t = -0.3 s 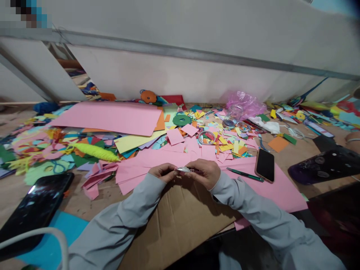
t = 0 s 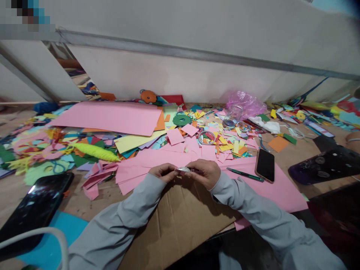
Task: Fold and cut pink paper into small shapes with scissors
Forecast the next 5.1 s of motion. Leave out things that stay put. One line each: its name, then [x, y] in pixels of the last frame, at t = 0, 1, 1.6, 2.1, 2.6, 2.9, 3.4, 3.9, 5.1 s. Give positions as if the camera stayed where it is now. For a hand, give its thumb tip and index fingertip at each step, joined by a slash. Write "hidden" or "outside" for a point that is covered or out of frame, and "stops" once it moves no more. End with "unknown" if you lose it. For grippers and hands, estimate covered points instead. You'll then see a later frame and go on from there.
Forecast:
small metal scissors: [186, 170] [185, 170] [186, 169] [190, 164] [189, 167] [189, 167] [191, 163] stops
small folded pink paper: [178, 172] [178, 172] [179, 171] [178, 167] [178, 168] [178, 168] [183, 169] [188, 168] [180, 167]
left hand: [180, 172]/[179, 172] [181, 172]/[179, 172] [182, 172]/[180, 172] [179, 168]/[177, 168] [179, 168]/[177, 167] [178, 168]/[177, 168] [178, 171]/[181, 168] [184, 172]/[187, 169] [180, 167]/[175, 167]
right hand: [187, 175]/[185, 169] [186, 175]/[183, 170] [187, 174]/[184, 170] [190, 170]/[188, 163] [189, 172]/[188, 166] [190, 172]/[187, 167] [184, 174]/[188, 168] [187, 173]/[191, 165] [191, 167]/[191, 162]

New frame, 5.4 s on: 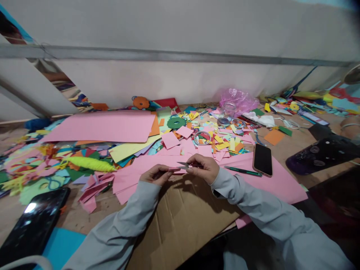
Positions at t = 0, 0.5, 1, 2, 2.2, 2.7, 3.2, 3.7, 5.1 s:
small metal scissors: [187, 165] [187, 167] [187, 168] [185, 170] [185, 170] [184, 172] [184, 172] [183, 173] [186, 169]
left hand: [173, 171]/[170, 169] [167, 172]/[172, 170] [174, 171]/[171, 171] [176, 174]/[172, 172] [176, 175]/[172, 172] [177, 176]/[174, 174] [176, 176]/[174, 174] [176, 178]/[174, 176] [179, 178]/[179, 174]

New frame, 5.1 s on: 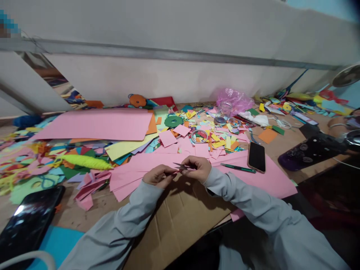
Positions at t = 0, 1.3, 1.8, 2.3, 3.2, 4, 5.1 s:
small metal scissors: [183, 167] [188, 169] [194, 155] [199, 145] [185, 151] [193, 148] [195, 146]
small folded pink paper: [175, 173] [181, 173] [183, 171] [98, 162] hidden hidden hidden
long pink paper strip: [159, 160] [159, 160] [159, 160] [159, 160] [159, 160] [158, 151] [145, 154]
left hand: [176, 175]/[177, 172] [182, 178]/[183, 179] [180, 173]/[183, 175] [108, 161]/[107, 154] [115, 156]/[104, 152] [170, 156]/[166, 168] [165, 157]/[162, 155]
right hand: [182, 174]/[181, 170] [182, 175]/[187, 175] unknown

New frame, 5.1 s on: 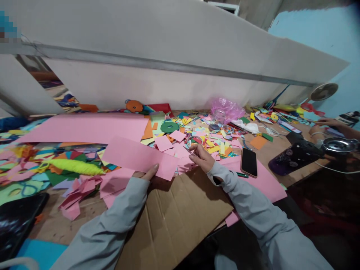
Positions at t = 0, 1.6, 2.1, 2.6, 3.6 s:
small metal scissors: [190, 151] [185, 159] [184, 160] [183, 159] [182, 161]
left hand: [160, 161]/[157, 160] [161, 162]/[156, 161] [161, 162]/[159, 162] [163, 162]/[160, 163] [164, 164]/[163, 165]
right hand: [190, 156]/[189, 152] [185, 162]/[185, 164] stops

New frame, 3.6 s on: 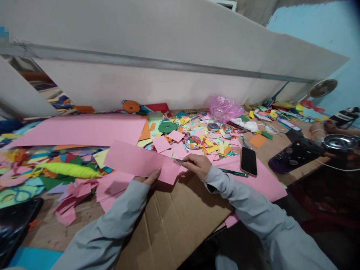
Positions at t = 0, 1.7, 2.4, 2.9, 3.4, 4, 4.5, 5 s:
long pink paper strip: [143, 162] hidden [147, 163] [149, 165] [149, 165] stops

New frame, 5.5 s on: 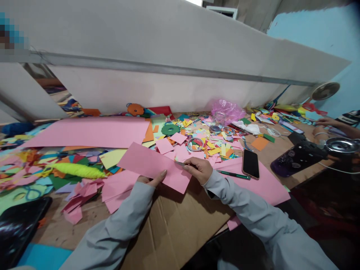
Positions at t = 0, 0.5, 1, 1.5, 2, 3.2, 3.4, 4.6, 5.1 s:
long pink paper strip: [155, 167] [158, 169] [159, 170] [160, 170] [161, 171] [164, 173] [164, 173] [168, 177] [172, 180]
left hand: [167, 168]/[163, 167] [170, 171]/[166, 167] [170, 171]/[166, 168] [171, 173]/[167, 169] [175, 175]/[171, 170] [178, 177]/[174, 168] [178, 177]/[174, 168] [177, 177]/[174, 171] [179, 180]/[178, 171]

